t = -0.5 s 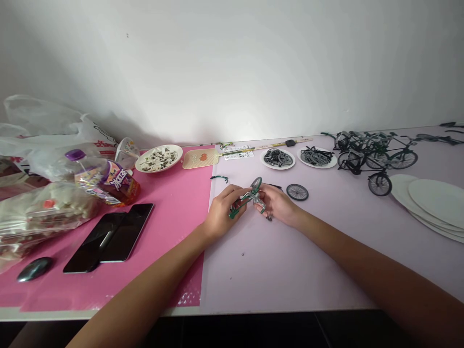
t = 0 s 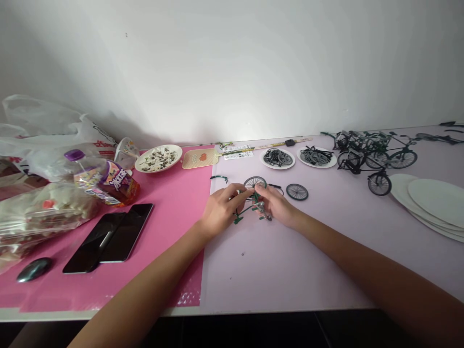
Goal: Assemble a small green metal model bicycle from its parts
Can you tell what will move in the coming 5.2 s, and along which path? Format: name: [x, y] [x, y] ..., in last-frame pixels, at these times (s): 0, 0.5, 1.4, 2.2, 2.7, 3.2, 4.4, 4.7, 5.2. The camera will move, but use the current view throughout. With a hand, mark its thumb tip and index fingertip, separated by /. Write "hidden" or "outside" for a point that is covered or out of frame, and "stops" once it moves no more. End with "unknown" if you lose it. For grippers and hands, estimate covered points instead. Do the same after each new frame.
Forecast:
partly assembled green model bicycle: [248, 199] [249, 196] [245, 194] [235, 189] [233, 189] [236, 190] [240, 196] stops
left hand: [236, 200]/[253, 192] [244, 198]/[249, 188] [250, 192]/[249, 185] [237, 182]/[235, 180] [236, 182]/[234, 179] [240, 185]/[236, 180] [251, 197]/[250, 190] stops
right hand: [253, 187]/[254, 196] [252, 186]/[257, 194] [252, 189]/[258, 199] [265, 178]/[265, 186] [266, 189]/[261, 189] [270, 183]/[265, 181] [266, 192]/[260, 194] stops

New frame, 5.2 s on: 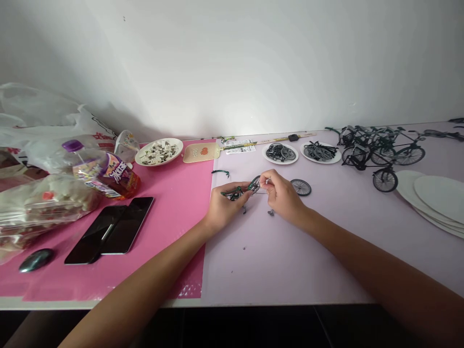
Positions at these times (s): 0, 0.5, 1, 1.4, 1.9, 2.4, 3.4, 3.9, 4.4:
left hand: [255, 192]/[253, 186] [255, 192]/[253, 186] [255, 188]/[251, 187] [249, 183]/[245, 183] [249, 182]/[245, 185] [250, 183]/[245, 185] [248, 195]/[253, 180] [245, 193]/[251, 180] [250, 198]/[256, 182]
right hand: [268, 188]/[262, 186] [269, 188]/[262, 185] [265, 188]/[260, 184] [258, 188]/[259, 185] [253, 189]/[264, 173] [251, 186]/[259, 192] [252, 191]/[255, 188] [252, 192]/[251, 188] [260, 187]/[253, 188]

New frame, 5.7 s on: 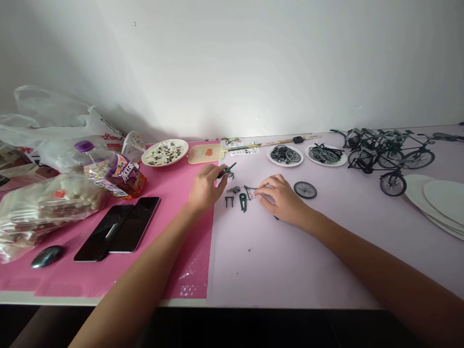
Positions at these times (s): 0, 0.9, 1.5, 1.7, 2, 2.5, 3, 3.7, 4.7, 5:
partly assembled green model bicycle: [224, 173] [244, 185] [244, 185] [245, 185] [246, 186] [249, 188] stops
left hand: [226, 175]/[229, 170] [250, 190]/[245, 190] [253, 191]/[244, 193] [253, 191]/[245, 192] [253, 192]/[247, 191] [256, 194]/[251, 194] [258, 197]/[254, 197] [254, 196]/[253, 194] stops
right hand: [259, 197]/[254, 198] [264, 192]/[259, 195] [263, 192]/[260, 197] [263, 193]/[263, 197] [265, 188]/[264, 194] [262, 190]/[259, 195] [260, 192]/[258, 195] [259, 191]/[257, 194] stops

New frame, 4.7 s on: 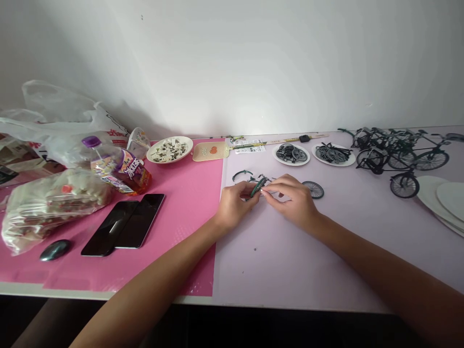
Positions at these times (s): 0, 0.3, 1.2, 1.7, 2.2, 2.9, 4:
right hand: [266, 192]/[262, 193] [267, 192]/[261, 193] [269, 191]/[261, 196] [267, 191]/[261, 195] [265, 193]/[261, 193] [267, 190]/[263, 195] [267, 192]/[270, 196]

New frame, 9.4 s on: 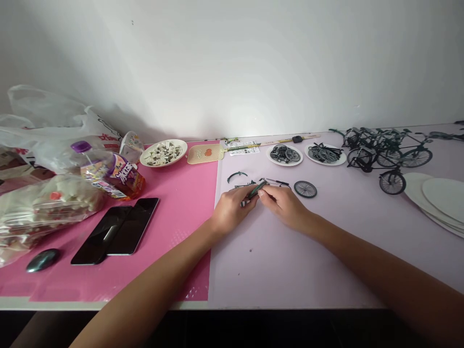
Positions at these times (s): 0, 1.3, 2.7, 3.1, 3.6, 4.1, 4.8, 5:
right hand: [260, 193]/[272, 203] [263, 193]/[266, 199] [268, 187]/[262, 191] stops

